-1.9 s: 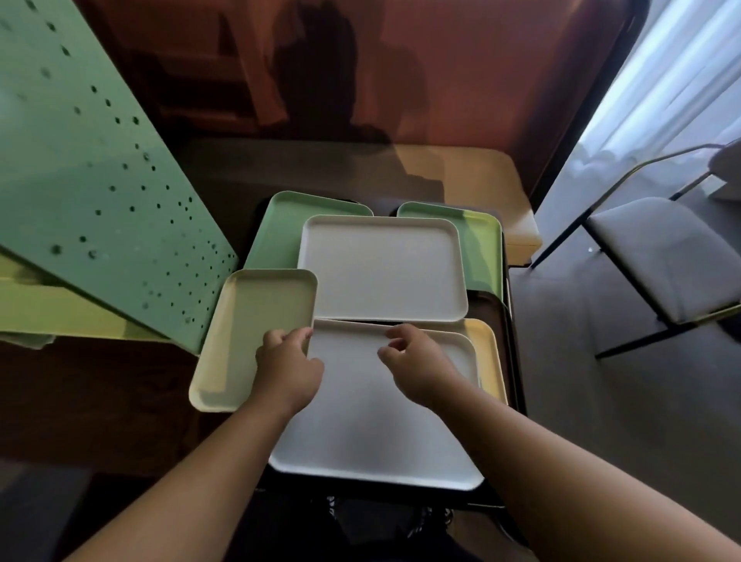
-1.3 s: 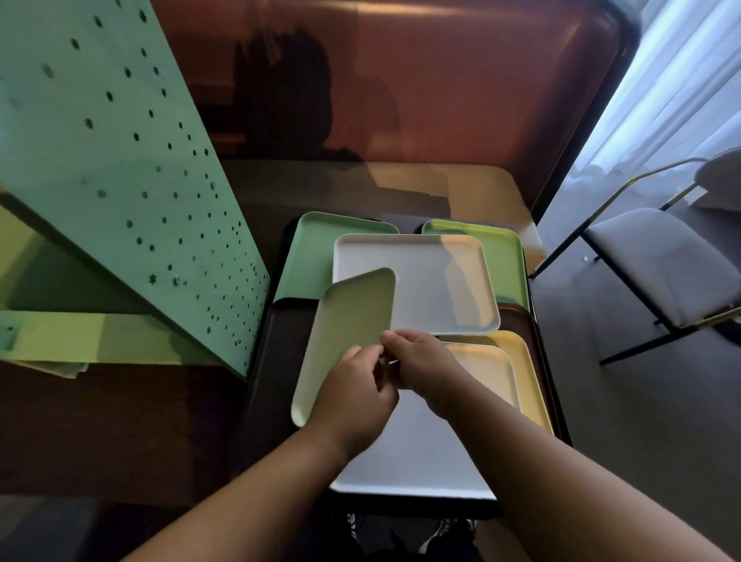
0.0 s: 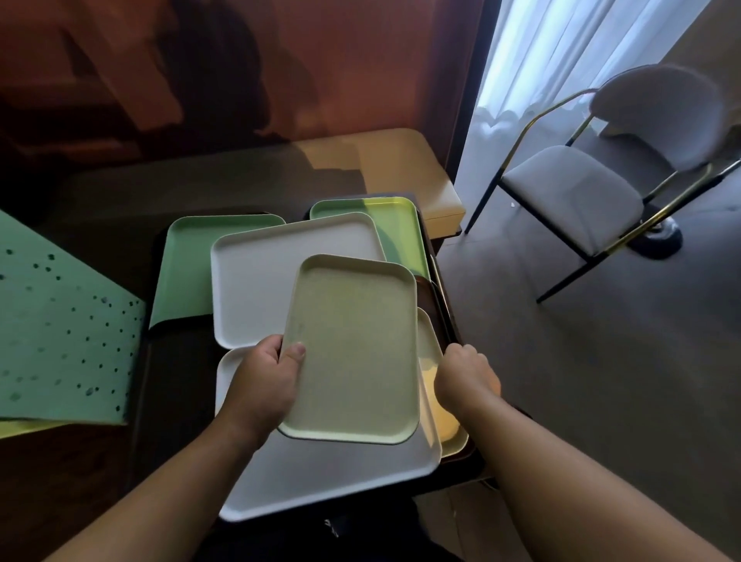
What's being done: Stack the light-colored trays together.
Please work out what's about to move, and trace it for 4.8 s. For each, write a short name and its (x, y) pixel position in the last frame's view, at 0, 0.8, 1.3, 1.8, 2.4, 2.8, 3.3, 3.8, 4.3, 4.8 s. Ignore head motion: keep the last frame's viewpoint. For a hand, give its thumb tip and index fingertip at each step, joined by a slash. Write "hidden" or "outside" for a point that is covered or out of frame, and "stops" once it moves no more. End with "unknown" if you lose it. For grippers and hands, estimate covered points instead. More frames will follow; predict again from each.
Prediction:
small pale yellow-green tray: (353, 346) (361, 323) (322, 323) (272, 368) (310, 409) (321, 406) (305, 344) (300, 265) (298, 262) (329, 278)
small pale yellow-green tray: (437, 385) (471, 318) (290, 347) hidden hidden hidden hidden hidden hidden hidden
white tray: (328, 446) (328, 446) (328, 446) (328, 446) (328, 446) (318, 415) (301, 350) (293, 267) (291, 263) (318, 284)
white tray: (284, 272) (284, 272) (284, 272) (284, 272) (284, 272) (284, 272) (284, 272) (292, 276) (301, 279) (309, 282)
left hand: (296, 341)/(307, 346) (294, 319)/(310, 326) (255, 325)/(273, 316) (215, 375)/(216, 369) (232, 430)/(235, 419) (244, 431)/(207, 399) (227, 368)/(187, 343) (229, 287)/(200, 275) (238, 284)/(202, 270) (237, 261)/(237, 256)
right hand: (455, 378)/(449, 362) (525, 292)/(517, 292) (400, 295)/(377, 301) (330, 394)/(326, 389) (381, 377)/(372, 358) (391, 380)/(415, 356) (376, 311)/(390, 297) (358, 245)/(364, 235) (356, 237)/(367, 216) (390, 289)/(394, 286)

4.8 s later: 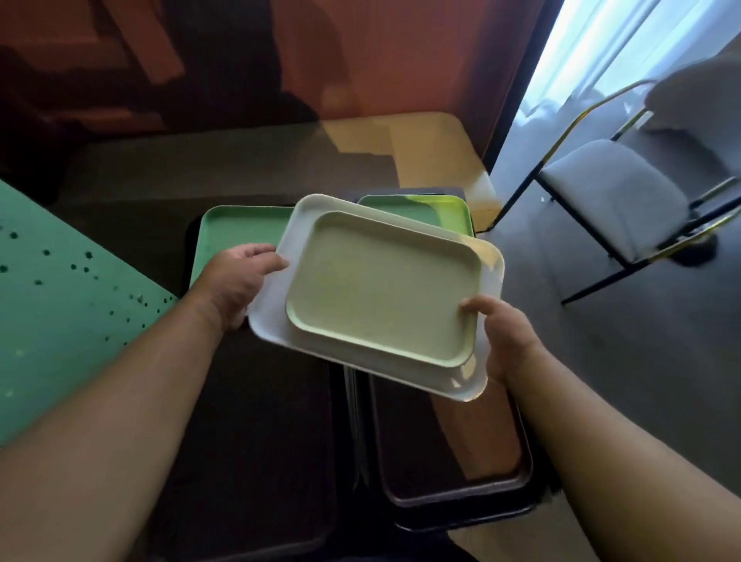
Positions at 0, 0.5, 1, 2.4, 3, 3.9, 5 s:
small pale yellow-green tray: (384, 287) (447, 385) (431, 393) (433, 347) (419, 284) (424, 285) (282, 449)
white tray: (377, 297) (442, 394) (432, 395) (445, 336) (424, 271) (431, 265) (259, 456)
left hand: (285, 264)/(284, 257) (392, 383)/(386, 376) (384, 390)/(369, 365) (383, 324)/(375, 323) (383, 261)/(365, 263) (394, 235)/(364, 251) (214, 410)/(192, 400)
right hand: (454, 305)/(451, 299) (504, 441)/(496, 433) (458, 481)/(448, 498) (489, 321)/(496, 320) (467, 266)/(477, 273) (475, 270)/(480, 265) (320, 410)/(336, 399)

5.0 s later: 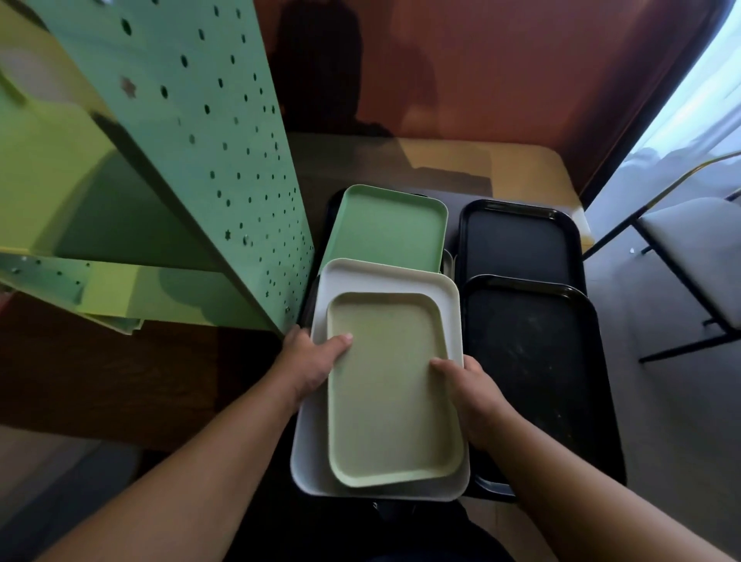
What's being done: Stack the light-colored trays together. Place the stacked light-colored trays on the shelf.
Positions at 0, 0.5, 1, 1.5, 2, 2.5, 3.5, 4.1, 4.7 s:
small pale yellow-green tray: (391, 386) (391, 384) (432, 353) (407, 266) (396, 270) (419, 266) (589, 334) (598, 343) (606, 347)
white tray: (383, 378) (385, 370) (422, 339) (399, 255) (389, 261) (412, 251) (601, 295) (603, 299) (612, 307)
white tray: hidden hidden hidden hidden hidden hidden (605, 275) (607, 275) (615, 286)
green tray: (388, 235) (388, 235) (388, 235) hidden hidden hidden (597, 234) (598, 239) (598, 249)
left hand: (357, 330)/(317, 332) (348, 326)/(323, 324) (392, 305)/(359, 267) (380, 232)/(364, 246) (363, 244)/(352, 258) (384, 228)/(352, 227) (536, 335)/(518, 284) (550, 332)/(506, 272) (563, 338)/(528, 282)
right hand: (430, 360)/(438, 360) (434, 360)/(439, 360) (475, 332)/(481, 336) (438, 243)/(441, 258) (425, 239)/(433, 252) (453, 248)/(451, 257) (646, 337)/(707, 299) (659, 343)/(682, 306) (672, 354)/(688, 302)

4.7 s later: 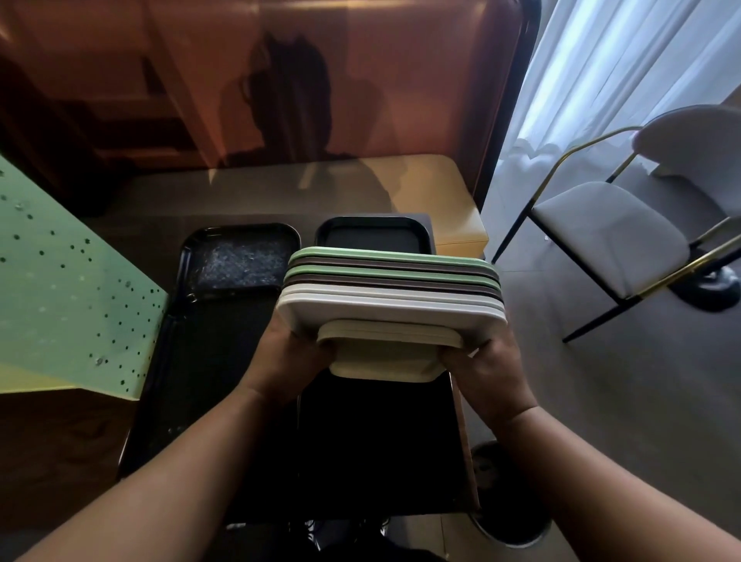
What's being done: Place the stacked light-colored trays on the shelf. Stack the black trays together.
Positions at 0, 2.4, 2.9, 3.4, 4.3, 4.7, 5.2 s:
small pale yellow-green tray: (389, 350) hidden hidden outside outside outside hidden
white tray: (391, 311) hidden hidden outside outside hidden hidden
green tray: (391, 273) hidden outside outside hidden hidden hidden
green tray: (391, 256) hidden outside outside hidden hidden hidden
dark brown tray: (391, 282) hidden outside outside hidden hidden hidden
dark brown tray: (391, 264) hidden outside outside hidden hidden hidden
black tray: (388, 429) (388, 429) (388, 429) (388, 429) (388, 429) (388, 429) (368, 397)

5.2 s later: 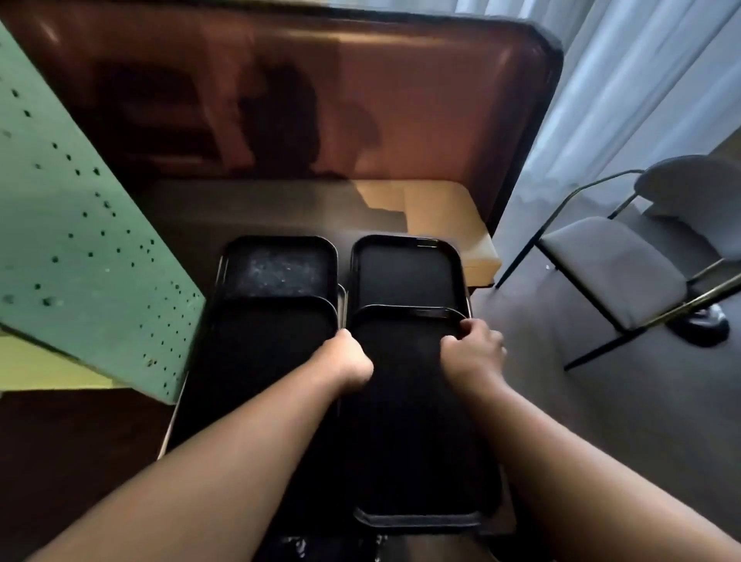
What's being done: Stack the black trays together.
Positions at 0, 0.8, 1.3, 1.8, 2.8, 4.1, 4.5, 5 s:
black tray: (419, 411) (417, 412) (425, 354) (407, 315) (418, 310) (260, 409) (262, 402) (287, 352)
black tray: (406, 278) (406, 278) (406, 278) (409, 290) (415, 316) hidden hidden hidden
black tray: (261, 382) (261, 382) (261, 382) (261, 382) (261, 382) hidden (256, 406) (283, 354)
left hand: (355, 365)/(345, 346) (363, 386)/(343, 371) (371, 318)/(353, 307) (371, 342)/(355, 328) (369, 341)/(357, 311) (189, 425)/(171, 395) (192, 436)/(167, 403) (228, 374)/(197, 371)
right hand: (453, 339)/(465, 326) (483, 412)/(487, 408) (496, 349)/(494, 352) (465, 310)/(469, 309) (476, 312)/(478, 315) (336, 400)/(339, 408) (335, 395)/(332, 408) (355, 344)/(349, 359)

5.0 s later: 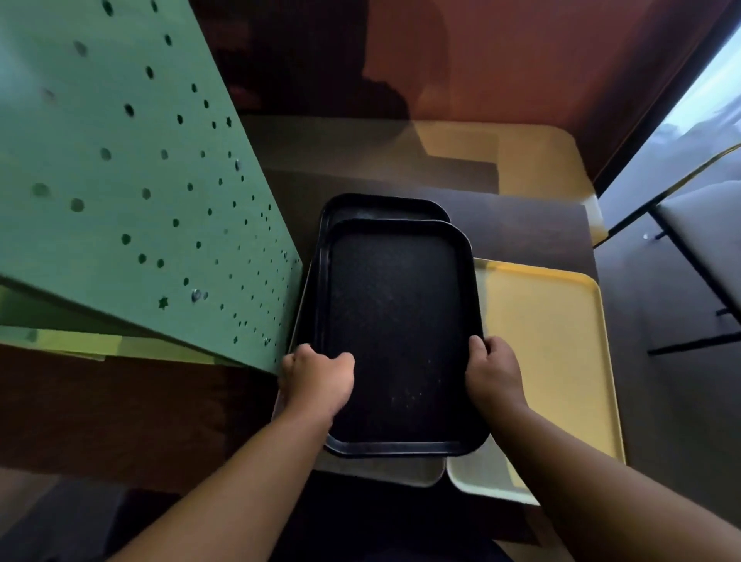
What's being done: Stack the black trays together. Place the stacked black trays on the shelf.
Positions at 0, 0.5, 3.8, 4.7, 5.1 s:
black tray: (399, 336) (386, 290) hidden outside (5, 248)
black tray: (399, 341) hidden outside hidden hidden
black tray with whitish smudges: (382, 211) hidden outside hidden hidden
left hand: (341, 356)/(303, 345) (354, 299)/(316, 306) unknown
right hand: (477, 334)/(466, 350) (450, 295)/(448, 299) unknown

